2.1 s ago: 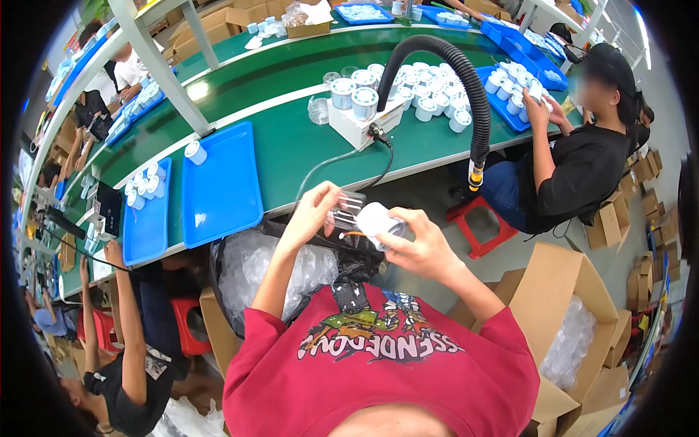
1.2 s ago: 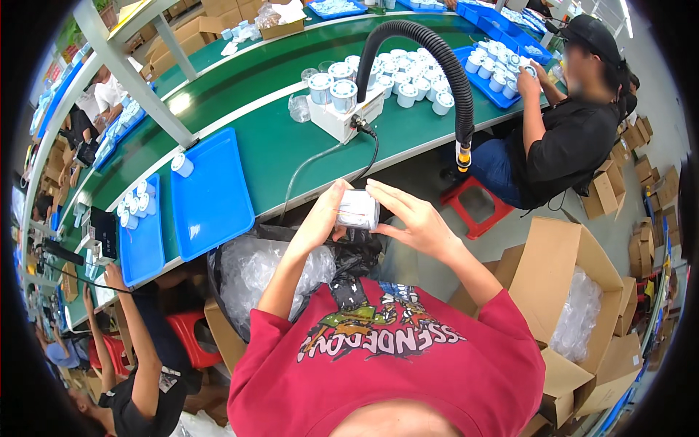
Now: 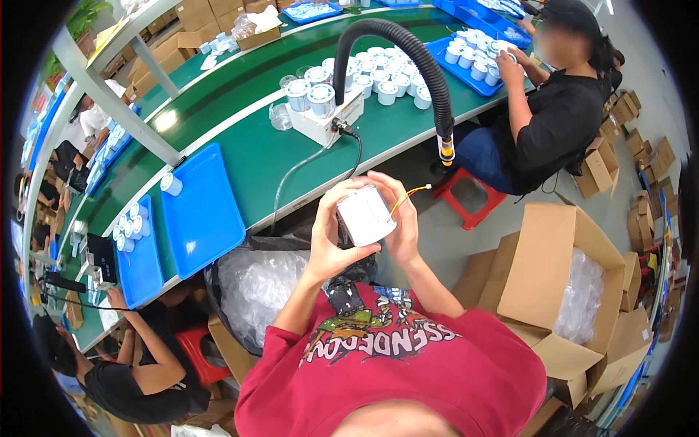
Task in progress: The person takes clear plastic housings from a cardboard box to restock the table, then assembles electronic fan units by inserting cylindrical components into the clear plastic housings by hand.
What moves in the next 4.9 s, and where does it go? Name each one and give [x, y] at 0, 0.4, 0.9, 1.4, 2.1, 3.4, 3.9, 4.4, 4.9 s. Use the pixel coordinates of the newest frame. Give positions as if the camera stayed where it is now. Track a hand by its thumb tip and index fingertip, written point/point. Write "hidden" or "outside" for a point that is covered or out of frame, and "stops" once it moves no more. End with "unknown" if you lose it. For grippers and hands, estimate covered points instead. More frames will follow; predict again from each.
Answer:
clear plastic housing: [365, 215] [312, 202] [176, 179] [182, 174] stops
white cylindrical fan component: [365, 215] [312, 202] [176, 179] [182, 174] stops
clear plastic housing: [281, 116] [281, 116] [281, 116] [268, 131] [252, 278] [247, 254] [288, 241] [305, 238] [330, 203]
white cylindrical fan component: hidden hidden hidden hidden hidden [388, 93] [441, 163] [413, 185] [384, 220]
left hand: [379, 250]/[353, 190] [330, 224]/[291, 196] [174, 181]/[175, 202] [260, 138]/[264, 139] [242, 276]/[263, 256] [228, 263]/[245, 250] [271, 248]/[284, 230] [287, 246]/[293, 224] [318, 210]/[320, 188]
right hand: [406, 192]/[373, 183] [341, 170]/[309, 170] [334, 200]/[328, 195] [356, 179]/[347, 174] [243, 284]/[244, 277] [380, 98]/[394, 87] [449, 171]/[434, 159] [430, 190]/[424, 175] [391, 233]/[387, 198]

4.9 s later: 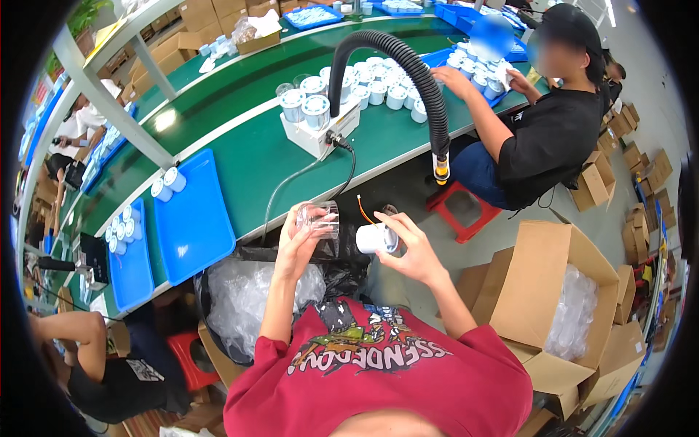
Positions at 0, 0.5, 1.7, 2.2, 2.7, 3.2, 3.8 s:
clear plastic housing: [320, 221] [319, 227] [348, 235] [353, 221] [350, 232] [361, 245] [357, 242]
white cylindrical fan component: [376, 238] [367, 243] [354, 236] [354, 221] [350, 232] [362, 245] [357, 242]
left hand: [308, 227]/[311, 203] [310, 228]/[312, 208] [347, 264]/[335, 205] [354, 255]/[326, 202] [352, 258]/[318, 219] [366, 272]/[333, 223] [360, 267]/[329, 224]
right hand: [382, 251]/[379, 215] [378, 261]/[364, 223] [360, 266]/[368, 203] [365, 255]/[360, 214] [402, 254]/[385, 243] [407, 210]/[349, 203] [407, 198]/[345, 210]

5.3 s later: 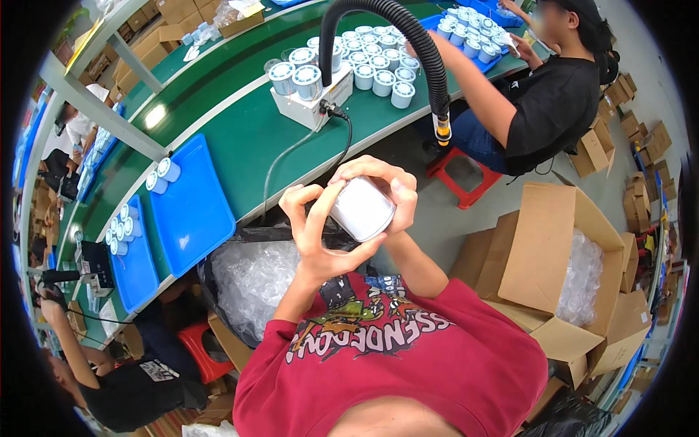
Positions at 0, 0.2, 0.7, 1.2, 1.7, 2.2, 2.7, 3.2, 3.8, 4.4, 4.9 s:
clear plastic housing: [362, 208] [335, 191] [178, 177] stops
white cylindrical fan component: [362, 208] [335, 191] [178, 177] stops
cluster of white fan components: [376, 60] [376, 60] [376, 60] [376, 60] [372, 76] [369, 75] [368, 81] [370, 79] [386, 64] stops
left hand: [374, 231]/[334, 184] [343, 209]/[309, 174] [168, 179]/[176, 187] [272, 49]/[275, 51] [352, 44]/[345, 39] [353, 51]/[345, 42] [352, 53]/[340, 44] [377, 48]/[372, 35] outside [410, 155]/[410, 144] [375, 110]/[378, 92]
right hand: [393, 182]/[344, 175] [364, 164]/[338, 149] [407, 202]/[402, 199] [437, 69]/[430, 70] [395, 34]/[389, 36] [395, 42]/[388, 41] [397, 44]/[393, 44] [416, 61]/[412, 59] [492, 243]/[486, 234] [479, 277]/[479, 266] [531, 302]/[534, 292]

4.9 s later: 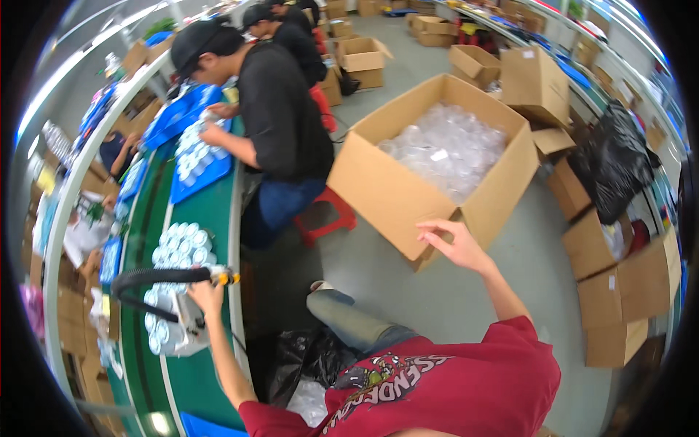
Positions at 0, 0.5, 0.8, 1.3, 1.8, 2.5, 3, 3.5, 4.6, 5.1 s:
bunch of bagged clear housings: hidden hidden hidden hidden hidden [438, 145] [334, 345] [206, 397] [192, 381] [192, 381]
bunch of bagged clear housings: hidden hidden hidden hidden hidden hidden [473, 160] [329, 231] hidden hidden
left hand: [219, 282]/[206, 270] [217, 285]/[195, 274] [313, 301]/[302, 284] [463, 201]/[462, 185] [479, 190]/[465, 189] [448, 147]/[439, 155] [330, 349]/[342, 351] [204, 404]/[203, 398] [315, 350]/[318, 347] [432, 190]/[434, 180]
right hand: [429, 235]/[421, 226] [478, 152]/[483, 142] [464, 171]/[467, 163] [463, 177]/[467, 168] [461, 167]/[464, 160] [457, 168]/[459, 164] [465, 149]/[467, 148] [336, 223]/[319, 225] [412, 188]/[410, 184] [446, 219]/[447, 200]

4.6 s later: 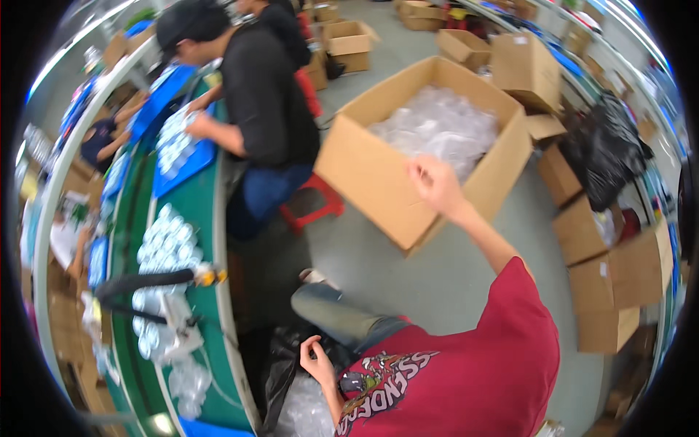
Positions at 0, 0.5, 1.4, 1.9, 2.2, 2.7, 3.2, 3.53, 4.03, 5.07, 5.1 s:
large bunch of bagged clear housings: hidden hidden hidden hidden [407, 176] [419, 161] [431, 131] [425, 93] [118, 298] [183, 372] [183, 372]
left hand: [309, 342]/[312, 339] [429, 178]/[431, 168] [400, 176]/[393, 163] [402, 182]/[394, 176] [398, 172]/[391, 167] [407, 160]/[401, 157] [404, 120]/[401, 116] [393, 71]/[388, 68] [92, 330]/[78, 315] [226, 410]/[219, 418] [231, 412]/[221, 420]
right hand: [409, 175]/[406, 171] [441, 207]/[442, 187] [433, 219]/[434, 207] [428, 204]/[427, 195] [422, 186]/[423, 186] [430, 158]/[431, 163] [436, 134]/[429, 134] [445, 88]/[441, 80] [145, 281]/[134, 272] [208, 352]/[206, 352] [231, 335]/[231, 337]

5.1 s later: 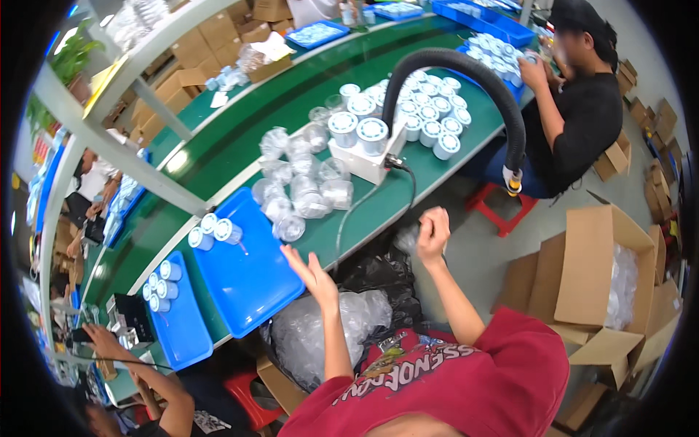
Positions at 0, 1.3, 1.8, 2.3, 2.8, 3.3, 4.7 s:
bagged clear plastic housing: [406, 240] [406, 240] [406, 240] [446, 204] [490, 234] [584, 307] hidden
left hand: [308, 250]/[283, 242] [380, 267]/[376, 266] [405, 220]/[399, 217] [407, 221]/[401, 221] [455, 275]/[445, 279] [459, 264]/[452, 273] [344, 286]/[335, 290]
right hand: [405, 212]/[400, 212] [507, 353]/[507, 349] [480, 339]/[499, 330] [463, 342]/[484, 337] [492, 327]/[500, 321] [614, 240]/[616, 246] [654, 218]/[663, 217]

